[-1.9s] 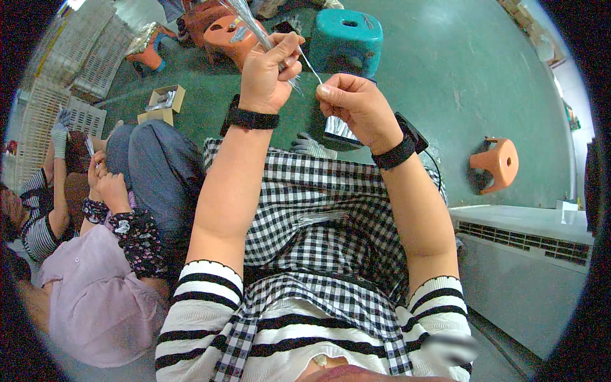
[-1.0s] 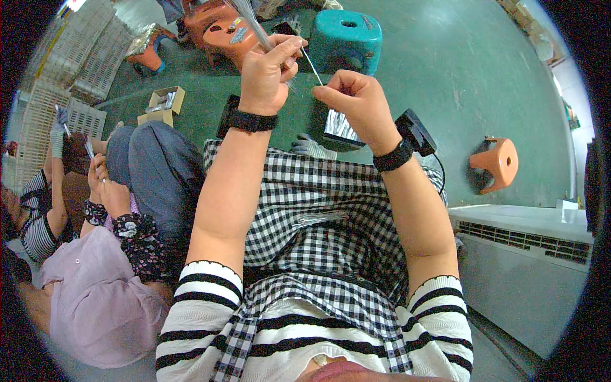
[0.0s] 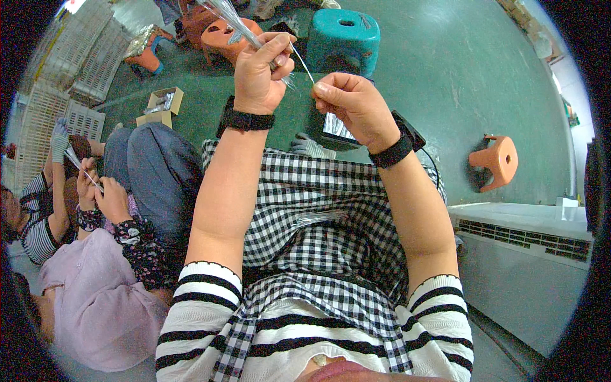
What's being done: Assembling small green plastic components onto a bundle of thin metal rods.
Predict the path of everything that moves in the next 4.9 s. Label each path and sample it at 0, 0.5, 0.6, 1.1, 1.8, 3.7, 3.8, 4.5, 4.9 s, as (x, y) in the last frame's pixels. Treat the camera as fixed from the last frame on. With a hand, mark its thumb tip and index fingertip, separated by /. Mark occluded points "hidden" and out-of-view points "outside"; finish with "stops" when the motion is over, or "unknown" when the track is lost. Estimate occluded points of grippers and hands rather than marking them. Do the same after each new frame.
bundle of thin silver wires: (246, 33) (255, 30) (258, 30) (249, 32) (245, 31) hidden hidden hidden hidden
single thin silver wire: (303, 64) (306, 61) (307, 62) (303, 60) (303, 61) (288, 214) (289, 216) (327, 214) hidden
left hand: (283, 37)/(287, 38) (284, 32)/(292, 35) (288, 35)/(297, 38) (286, 36)/(291, 37) (282, 35)/(287, 35) (285, 24)/(289, 33) (287, 25)/(290, 34) (300, 27)/(304, 36) (314, 34)/(316, 48)
right hand: (320, 85)/(318, 95) (318, 91)/(327, 95) (317, 91)/(327, 96) (317, 86)/(322, 92) (315, 86)/(324, 92) (317, 206)/(319, 196) (318, 207)/(320, 198) (352, 211)/(355, 205) (340, 199)/(342, 183)

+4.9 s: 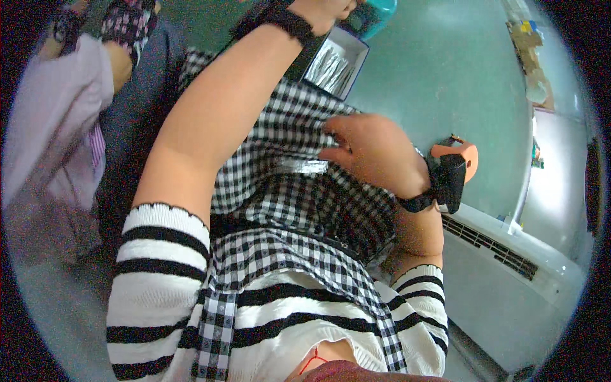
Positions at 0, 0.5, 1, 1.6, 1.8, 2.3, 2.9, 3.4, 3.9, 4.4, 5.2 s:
bundle of thin silver wires: hidden (387, 10) (396, 27) (393, 22) (390, 20) (390, 24) outside (390, 17) (389, 17) (387, 11) (383, 5)
single thin silver wire: hidden hidden hidden hidden (400, 29) (404, 36) (393, 41) (391, 40) (383, 45) (377, 43) (373, 39)
left hand: outside (386, 29)/(378, 42) (387, 36)/(385, 47) (386, 32)/(383, 40) (385, 31)/(383, 36) (385, 35)/(383, 39) (385, 15)/(384, 21) (387, 36)/(385, 40) (387, 36)/(386, 40) (387, 30)/(385, 36) (383, 24)/(383, 27)
right hand: (334, 150)/(339, 133) (406, 31)/(403, 26) (418, 33)/(410, 31) (403, 31)/(396, 30) (406, 31)/(398, 33) (418, 34)/(409, 36) (422, 36)/(414, 36) (420, 35)/(411, 32) (408, 33)/(401, 30) (408, 38)/(407, 24) (401, 38)/(393, 27)

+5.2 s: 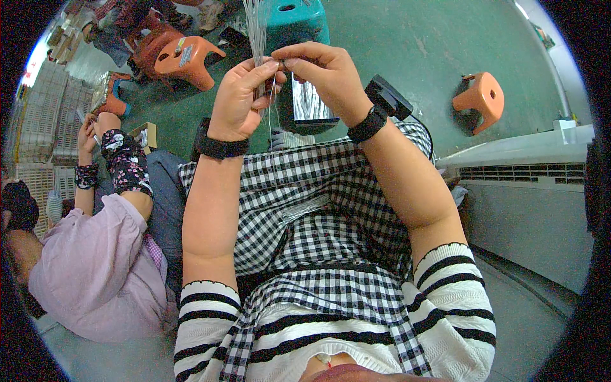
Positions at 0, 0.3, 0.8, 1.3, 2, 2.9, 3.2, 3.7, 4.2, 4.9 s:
bundle of thin silver wires: (258, 48) (262, 48) (269, 50) (255, 46) (256, 46) (227, 44) (202, 50) (215, 51) stops
single thin silver wire: (274, 81) (275, 84) (306, 47) (299, 35) (288, 52) (273, 57) (276, 43) (268, 52) (258, 58) (260, 61)
left hand: (270, 63)/(276, 63) (275, 65)/(278, 66) (278, 67)/(280, 73) (268, 63)/(270, 67) (271, 62)/(273, 68) (249, 53)/(252, 57) (226, 50)/(232, 51) (245, 50)/(246, 50) (232, 48)/(237, 50) (239, 50)/(245, 46)
right hand: (289, 62)/(279, 57) (288, 61)/(282, 59) (333, 23)/(327, 29) (365, 14)/(367, 12) (300, 48)/(302, 49) (299, 53)/(300, 48) (304, 46)/(307, 44) (289, 57)/(293, 54) (278, 65)/(278, 65) (277, 67)/(273, 73)

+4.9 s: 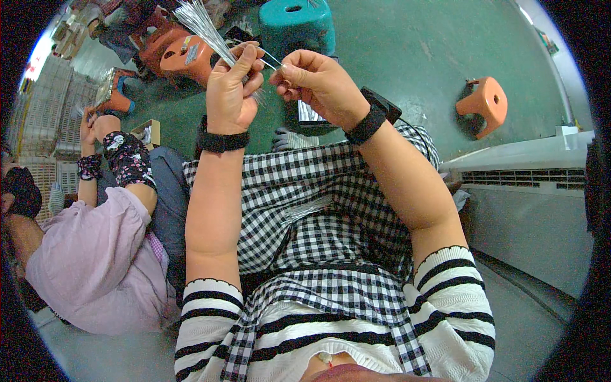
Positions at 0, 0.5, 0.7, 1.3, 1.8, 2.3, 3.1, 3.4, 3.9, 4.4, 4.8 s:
bundle of thin silver wires: (221, 49) (214, 48) (211, 49) (214, 47) (218, 46) (217, 48) (214, 46) (213, 48) (208, 49) (205, 49) (203, 54)
single thin silver wire: (268, 60) (261, 61) (260, 59) (257, 61) (259, 61) (259, 64) (259, 64) (260, 66) (256, 64) (256, 67) (281, 40)
left hand: (247, 49)/(253, 45) (243, 50)/(247, 47) (239, 50)/(244, 48) (246, 51)/(249, 49) (247, 48)/(252, 48) (247, 49)/(251, 49) (243, 50)/(249, 48) (242, 49)/(247, 49) (234, 48)/(241, 47) (232, 49)/(237, 46) (242, 50)/(233, 39)
right hand: (285, 67)/(281, 72) (281, 71)/(280, 77) (282, 67)/(280, 74) (271, 79)/(279, 84) (277, 72)/(271, 83) (270, 84)/(281, 89) (273, 81)/(278, 89) (271, 87)/(285, 85) (273, 85)/(280, 93) (271, 89)/(283, 90) (287, 65)/(295, 71)

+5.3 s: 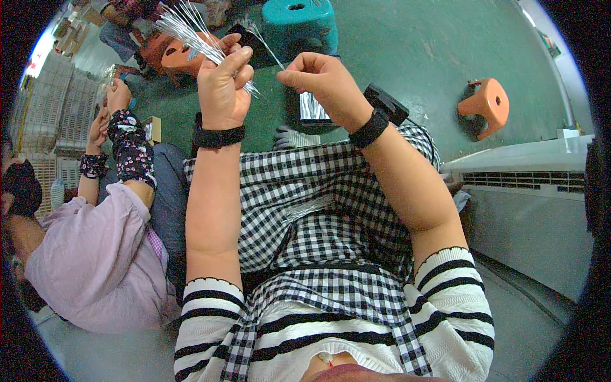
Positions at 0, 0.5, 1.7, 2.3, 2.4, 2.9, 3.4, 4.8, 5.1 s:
bundle of thin silver wires: (208, 50) (208, 50) (204, 49) (201, 49) (201, 49) (201, 48) (195, 51) (223, 36) (189, 45)
single thin silver wire: (268, 48) (268, 48) (260, 62) (257, 63) (257, 64) (260, 61) (256, 65) hidden hidden
left hand: (248, 51)/(236, 38) (244, 44)/(238, 35) (235, 47)/(240, 44) (230, 46)/(234, 42) (230, 46)/(235, 42) (227, 45)/(233, 41) (230, 47)/(231, 43) (262, 49)/(260, 49) (226, 44)/(225, 46)
right hand: (283, 77)/(289, 80) (282, 77)/(289, 81) (275, 85)/(287, 88) (275, 87)/(284, 92) (274, 88)/(284, 93) (276, 88)/(292, 91) (273, 89)/(285, 89) (285, 89)/(291, 82) (316, 60)/(317, 59)

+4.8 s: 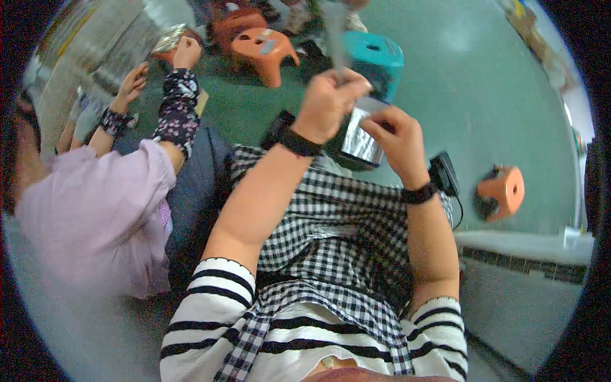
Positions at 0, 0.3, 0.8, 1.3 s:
bundle of thin silver wires: (338, 57) (303, 47) (319, 48) hidden
left hand: (364, 86)/(362, 84) (336, 65)/(334, 66) (349, 68)/(347, 70) unknown
right hand: (366, 125)/(371, 122) (405, 116)/(404, 115) unknown

